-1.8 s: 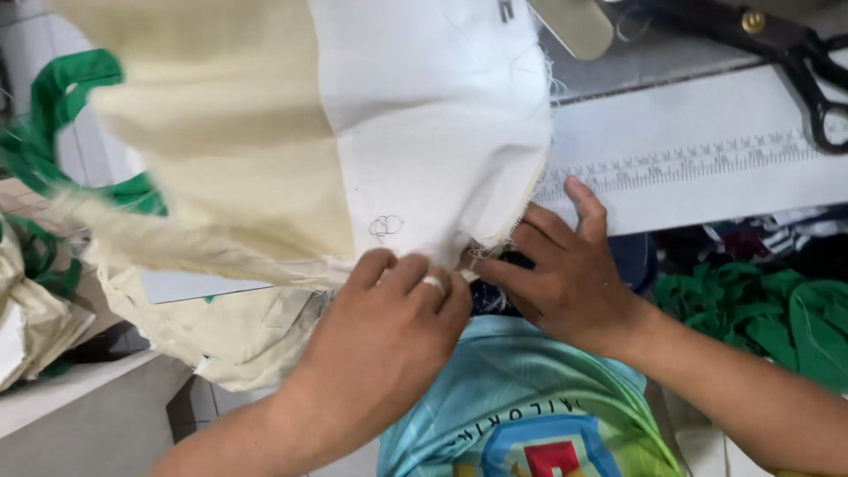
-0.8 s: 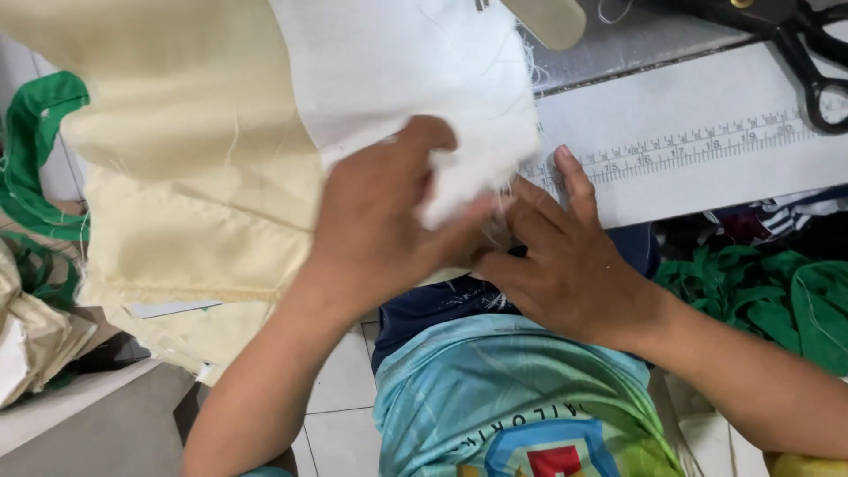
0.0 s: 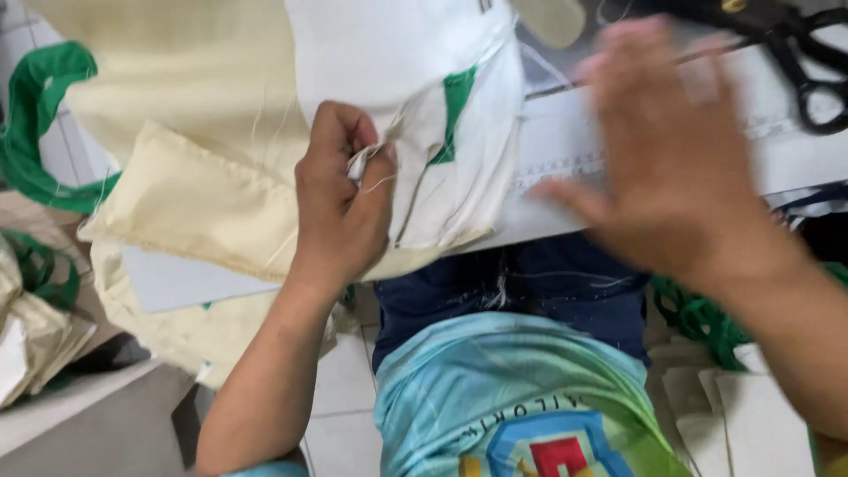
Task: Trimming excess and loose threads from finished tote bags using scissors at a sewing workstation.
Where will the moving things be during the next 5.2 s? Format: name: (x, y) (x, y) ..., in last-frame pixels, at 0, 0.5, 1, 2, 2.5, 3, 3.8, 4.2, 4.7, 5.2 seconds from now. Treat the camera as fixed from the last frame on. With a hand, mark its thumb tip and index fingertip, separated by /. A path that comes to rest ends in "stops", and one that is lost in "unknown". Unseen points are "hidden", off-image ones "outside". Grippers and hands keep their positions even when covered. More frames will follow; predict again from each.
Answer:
cream and white tote bag with green handles: (292, 126) (295, 119) (298, 112) (299, 116) (298, 109) (300, 114) (303, 117) (302, 115) (308, 116) (306, 128)
left hand: (380, 150)/(368, 154) (376, 139)/(371, 132) (378, 134)/(372, 120) (377, 134)/(370, 116) (376, 132)/(370, 115) (379, 132)/(374, 112) (436, 169)/(451, 100) (479, 162)/(492, 150) (522, 198)/(507, 176) (498, 244)/(505, 177)
right hand: (534, 184)/(588, 55) (498, 125)/(509, 98) (607, 314)/(600, 323) (608, 174)/(604, 171) (589, 144)/(641, 186) (731, 255)/(741, 237) (516, 248)/(517, 255) (529, 237)/(524, 253) (538, 252)/(514, 257) (573, 74)/(598, 68)

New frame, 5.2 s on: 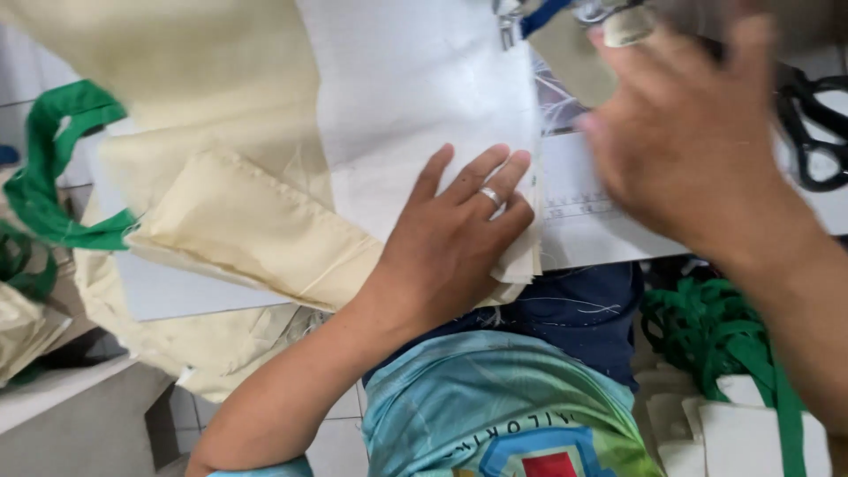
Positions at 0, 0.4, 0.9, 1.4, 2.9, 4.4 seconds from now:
cream and white tote bag with green handles: (318, 152) (315, 146) (311, 141) (316, 140) (320, 127) (320, 132)
left hand: (500, 276)/(512, 214) (497, 264)/(509, 196) (493, 156)/(489, 152) (454, 191)/(499, 162) (470, 195)/(505, 157) (480, 189)/(507, 168)
right hand: (584, 121)/(607, 117) (540, 143)/(521, 102) (481, 253)/(462, 241) (522, 275)/(522, 288) (573, 100)/(518, 86) (523, 281)/(519, 287)

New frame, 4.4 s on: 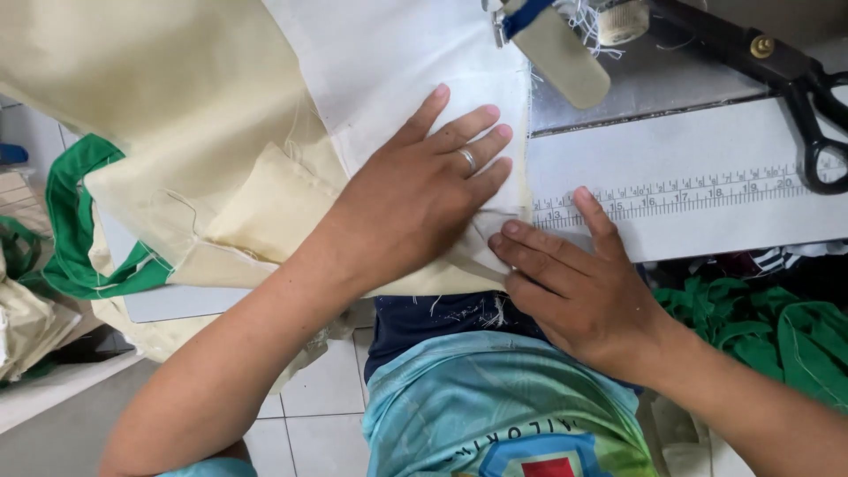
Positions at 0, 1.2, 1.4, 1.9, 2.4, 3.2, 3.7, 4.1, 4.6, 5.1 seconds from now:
cream and white tote bag with green handles: (305, 133) (293, 119) (299, 115) (296, 117) (288, 107) (297, 106) (287, 115) (289, 102) (281, 92) (280, 87)
left hand: (470, 189)/(497, 167) (481, 131)/(506, 106) (487, 115)/(499, 93) (476, 135)/(497, 113) (475, 39)/(436, 74) (473, 39)/(468, 68) (469, 45)/(475, 60) (479, 104)/(498, 82) (455, 75)/(490, 59) (454, 68)/(484, 41)
right hand: (514, 283)/(509, 289) (522, 212)/(521, 229) (522, 200)/(520, 222) (527, 189)/(517, 207) (522, 165)/(515, 180) (492, 68)/(554, 79) (781, 44)/(788, 42) (504, 162)/(510, 168) (506, 140)/(503, 140) (508, 145)/(498, 129)

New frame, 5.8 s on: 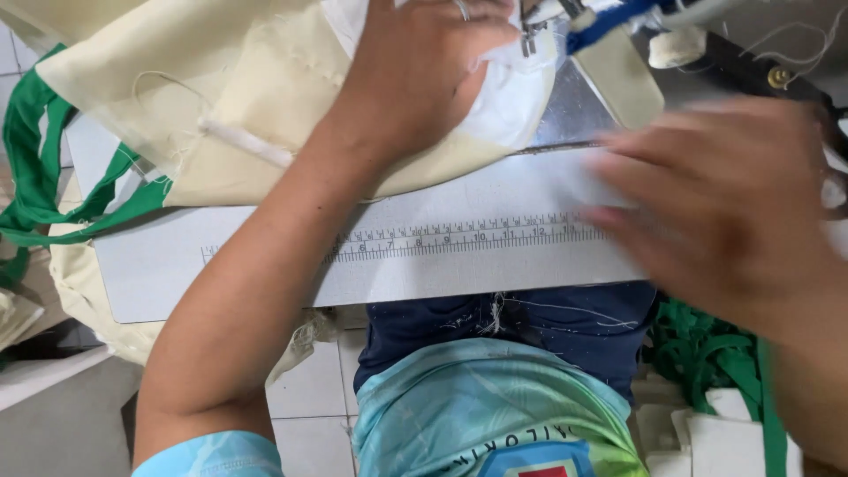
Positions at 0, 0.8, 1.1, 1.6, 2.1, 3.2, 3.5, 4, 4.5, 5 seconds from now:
cream and white tote bag with green handles: (285, 80) (271, 136) (288, 176) (295, 229) (304, 222) (325, 200) (321, 183) (316, 184) (319, 185) (319, 193)
left hand: (476, 63)/(515, 44) (455, 130)/(409, 151) (440, 295)/(432, 292) (441, 436)/(475, 423) (420, 372)/(410, 386) (527, 193)/(516, 147) (476, 130)/(445, 142) (500, 126)/(487, 130) (512, 123)/(488, 134) (530, 150)/(508, 158)
right hand: (570, 207)/(593, 175) (500, 215)/(501, 212) (471, 338)/(463, 347) (476, 402)/(465, 367) (491, 365)/(509, 351) (550, 261)/(551, 259) (524, 186)/(525, 138) (525, 222)/(556, 167) (500, 231)/(506, 160) (509, 220)/(510, 195)

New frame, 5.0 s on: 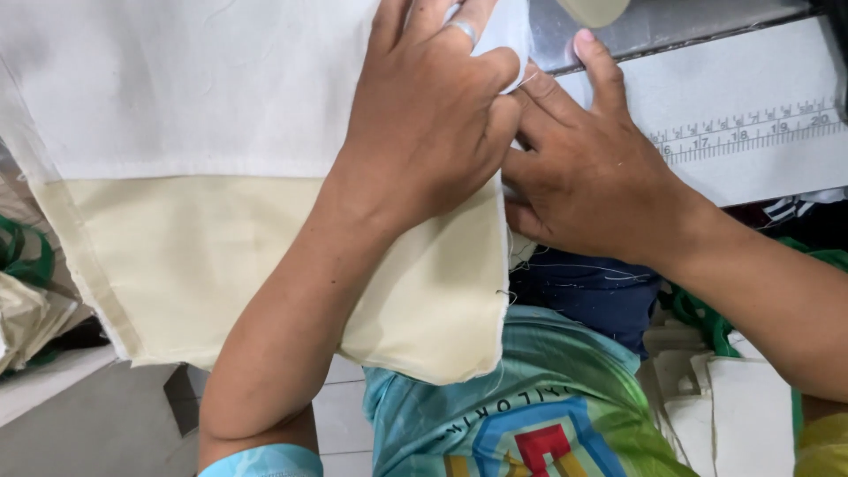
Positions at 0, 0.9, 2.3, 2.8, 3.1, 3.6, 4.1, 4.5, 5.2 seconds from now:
cream and white tote bag with green handles: (272, 172) (279, 178) (296, 158) (293, 150) (293, 134) (300, 136) (305, 136) (302, 134) (298, 140)
left hand: (497, 95)/(476, 108) (486, 181)/(474, 182) (512, 266)/(502, 258) (561, 247)/(525, 219) (520, 206)/(517, 171) (545, 256)/(520, 188) (543, 248)/(523, 183) (544, 251)/(524, 180) (532, 234)/(522, 189)
right hand: (487, 180)/(485, 151) (500, 200)/(488, 190) (504, 281)/(506, 274) (513, 297)/(515, 311) (526, 278)/(546, 310) (501, 279)/(491, 269) (500, 284)/(487, 265) (532, 275)/(540, 257) (560, 260)/(558, 284)

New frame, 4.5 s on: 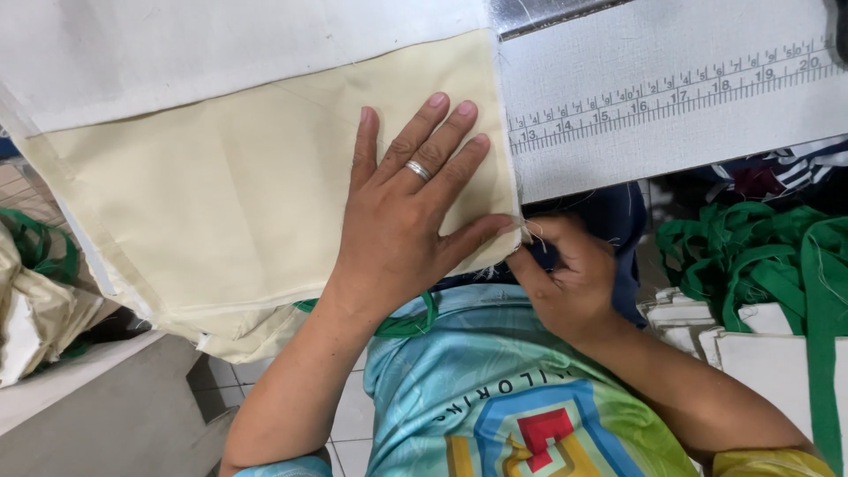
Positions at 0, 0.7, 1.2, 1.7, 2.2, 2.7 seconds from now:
cream and white tote bag with green handles: (265, 106) (256, 109) (253, 102) (239, 88) (234, 79) (229, 71)
left hand: (517, 215)/(488, 140) (500, 196)/(485, 149) (512, 195)/(494, 140) (496, 165)/(487, 81) (488, 111)/(476, 22) unknown
right hand: (513, 244)/(520, 225) (531, 222)/(533, 248) (515, 234)/(523, 259) (500, 183)/(510, 213) (496, 116)/(496, 157) (492, 90)/(504, 114)

